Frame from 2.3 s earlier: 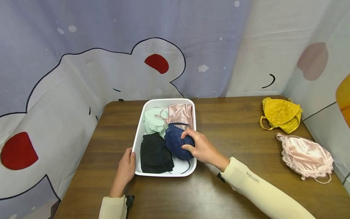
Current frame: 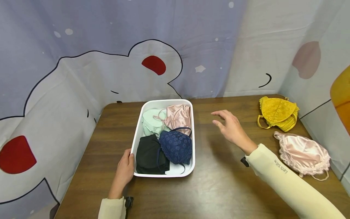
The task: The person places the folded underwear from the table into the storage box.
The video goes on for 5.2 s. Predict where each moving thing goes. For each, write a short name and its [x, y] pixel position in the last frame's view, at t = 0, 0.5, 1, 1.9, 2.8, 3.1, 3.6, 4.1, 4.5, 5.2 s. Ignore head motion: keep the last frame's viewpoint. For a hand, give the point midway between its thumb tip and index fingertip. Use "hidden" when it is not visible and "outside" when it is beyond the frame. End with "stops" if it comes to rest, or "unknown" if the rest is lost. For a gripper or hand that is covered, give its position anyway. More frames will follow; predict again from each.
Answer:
yellow lace bra: [278, 113] [278, 113] [278, 113] [278, 113] [275, 110] [273, 110] [270, 109] [264, 100] [255, 91] [226, 84]
right hand: [210, 118] [232, 113] [254, 108] [279, 110] [276, 114] [275, 115] [274, 111] [269, 100] [260, 91] [235, 85]

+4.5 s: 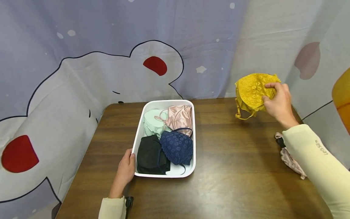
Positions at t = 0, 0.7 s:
yellow lace bra: [256, 92] [228, 84]
right hand: [262, 92] [236, 86]

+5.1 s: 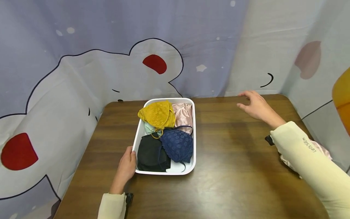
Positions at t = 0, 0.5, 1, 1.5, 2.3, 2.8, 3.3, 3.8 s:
pink satin bra with lace trim: [317, 150] [317, 150] [317, 150] [317, 150] [299, 152] [289, 142] [269, 125] [241, 112]
right hand: [235, 101] [262, 113] [281, 128] [297, 143] [298, 150] [293, 134] [279, 118] [250, 104]

